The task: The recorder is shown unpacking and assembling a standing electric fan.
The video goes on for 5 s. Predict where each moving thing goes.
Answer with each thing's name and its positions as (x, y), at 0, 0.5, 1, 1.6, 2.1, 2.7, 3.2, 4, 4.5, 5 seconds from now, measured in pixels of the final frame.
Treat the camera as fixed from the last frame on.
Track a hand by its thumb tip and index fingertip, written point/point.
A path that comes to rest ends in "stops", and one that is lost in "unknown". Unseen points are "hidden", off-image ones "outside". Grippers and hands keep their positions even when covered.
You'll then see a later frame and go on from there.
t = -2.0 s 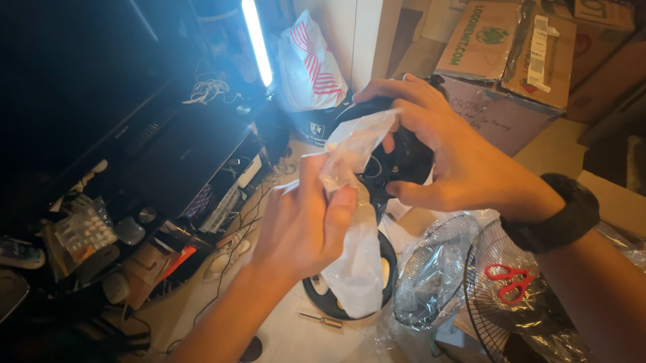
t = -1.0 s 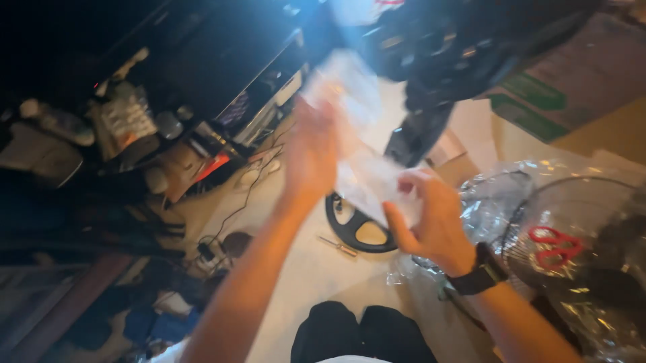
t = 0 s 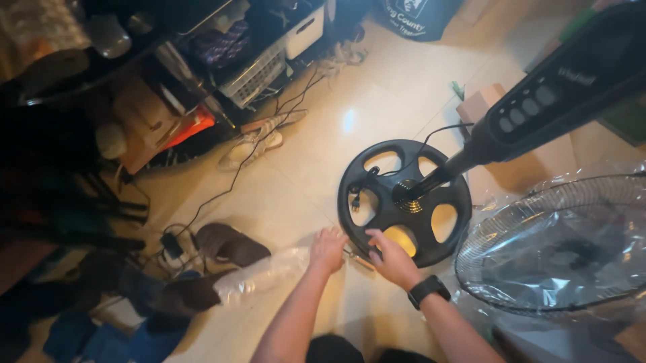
translucent plastic bag: (264, 275) (255, 289) (297, 248) hidden hidden hidden hidden hidden hidden hidden
yellow-handled screwdriver: (359, 261) (361, 243) (436, 259) hidden hidden hidden hidden hidden hidden hidden
black standing fan: (535, 106) (535, 106) (535, 106) (535, 106) (535, 106) (535, 106) (535, 106) outside outside outside
left hand: (341, 261)/(347, 240) (335, 249)/(335, 247) (405, 249)/(414, 242) unknown
right hand: (371, 253)/(369, 233) (380, 252)/(382, 231) (436, 271)/(439, 262) unknown

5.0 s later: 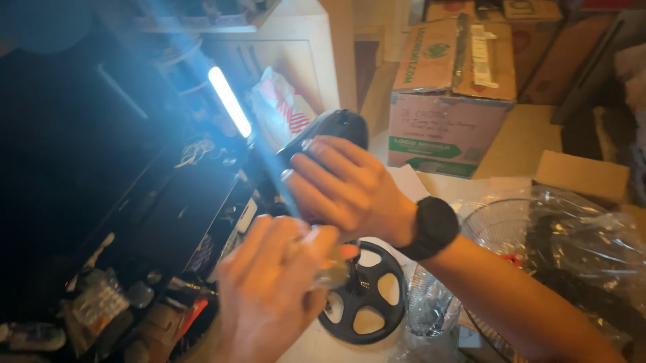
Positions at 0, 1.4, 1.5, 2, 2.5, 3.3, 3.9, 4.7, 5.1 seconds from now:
translucent plastic bag: (298, 252) (307, 259) (314, 248) (319, 254) (331, 261) (295, 216) (335, 274) (492, 338) (468, 335)
yellow-handled screwdriver: (331, 268) (302, 170) (303, 167) (302, 180) (309, 165) (297, 176) (415, 189) (546, 275) (535, 274)
black standing fan: (328, 146) (335, 163) stops
left hand: (321, 274)/(335, 235) (277, 190)/(244, 176) (280, 197)/(263, 180) (295, 224)/(276, 200) (307, 215)/(286, 206) (286, 229)/(288, 221) (377, 274)/(375, 257) (526, 265)/(521, 254) (508, 274)/(501, 264)
right hand: (303, 202)/(296, 174) (290, 186)/(281, 171) (295, 184)/(280, 167) (297, 195)/(284, 173) (300, 181)/(307, 177) (289, 191)/(306, 182) (378, 216)/(387, 210) (549, 288)/(559, 295) (535, 285)/(553, 288)

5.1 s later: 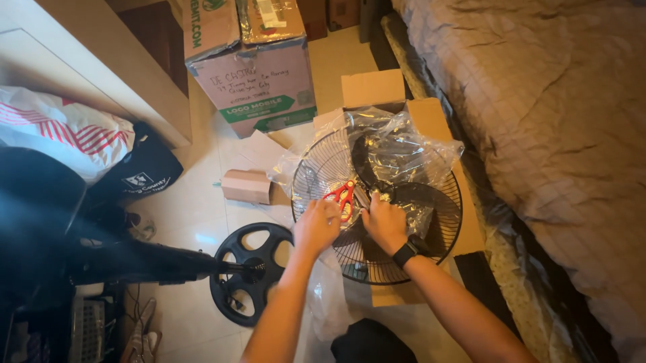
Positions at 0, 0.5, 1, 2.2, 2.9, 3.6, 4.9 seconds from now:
translucent plastic bag: (323, 287) (327, 288) (325, 285) outside outside outside outside
yellow-handled screwdriver: (361, 198) (357, 196) (357, 196) hidden (281, 250) stops
red-handled scissors: (342, 199) (333, 192) (341, 200) outside outside outside outside
black standing fan: (66, 237) (66, 237) (66, 237) (66, 237) (66, 237) (66, 237) outside
left hand: (336, 214)/(329, 206) (343, 211)/(329, 201) (338, 203)/(330, 209) outside outside outside outside
right hand: (362, 209)/(375, 204) (362, 208)/(371, 204) (360, 203)/(366, 200) outside outside outside outside

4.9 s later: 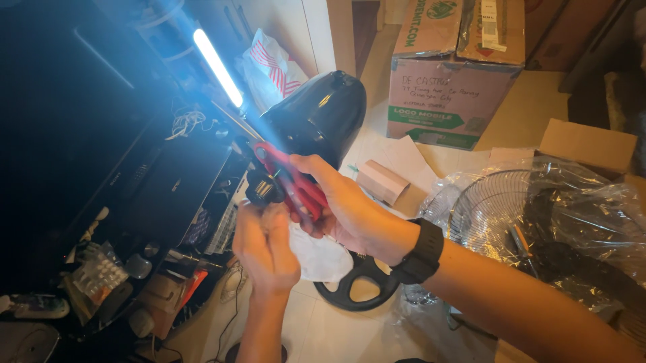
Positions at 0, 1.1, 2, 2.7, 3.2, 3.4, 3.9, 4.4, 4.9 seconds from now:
translucent plastic bag: (319, 254) (313, 249) (292, 260) (326, 276) (300, 272) (286, 265) (197, 262) (183, 258) (275, 233)
red-handled scissors: (275, 161) (281, 157) (269, 158) (261, 146) (263, 149) (265, 145) (263, 141) (264, 151) (267, 155)
black standing fan: (318, 121) (316, 120) (311, 125) (317, 126) (317, 126) (322, 124) (320, 127) (319, 129) (324, 135)
black blade cap knob: (262, 190) hidden hidden hidden hidden hidden hidden (241, 180) (247, 190)
left hand: (281, 212)/(280, 205) (289, 193)/(243, 168) (275, 177)/(254, 156) (243, 155)/(234, 159) (260, 179)/(237, 162) (261, 170)/(231, 154) (255, 164)/(241, 161) (194, 171)/(197, 174) (257, 200)/(237, 158)
right hand: (300, 159)/(282, 189) (298, 156)/(283, 177) (289, 164)/(259, 180) (288, 168)/(254, 164) (299, 179)/(278, 201) (286, 160)/(258, 175) (282, 165)/(259, 185) (285, 165)/(264, 197) (287, 171)/(263, 188)

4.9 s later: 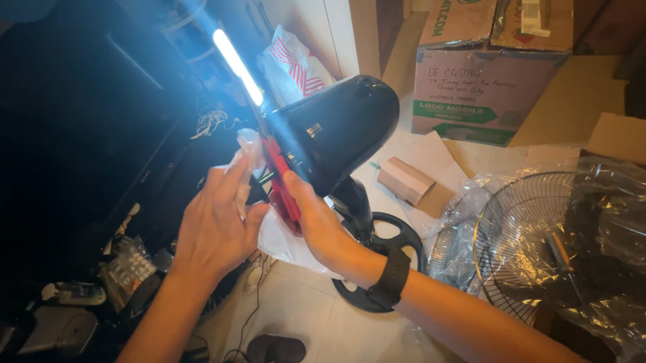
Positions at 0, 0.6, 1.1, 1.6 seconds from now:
translucent plastic bag: (281, 237) (290, 267) (288, 280) (289, 265)
black blade cap knob: (252, 192) (245, 192) (237, 188) (252, 188)
left hand: (263, 202)/(242, 159) (271, 197)/(232, 171) (239, 173)/(241, 181) (266, 177)/(239, 167)
right hand: (293, 173)/(269, 189) (290, 175)/(262, 162) (288, 178)/(262, 187) (301, 177)/(275, 160)

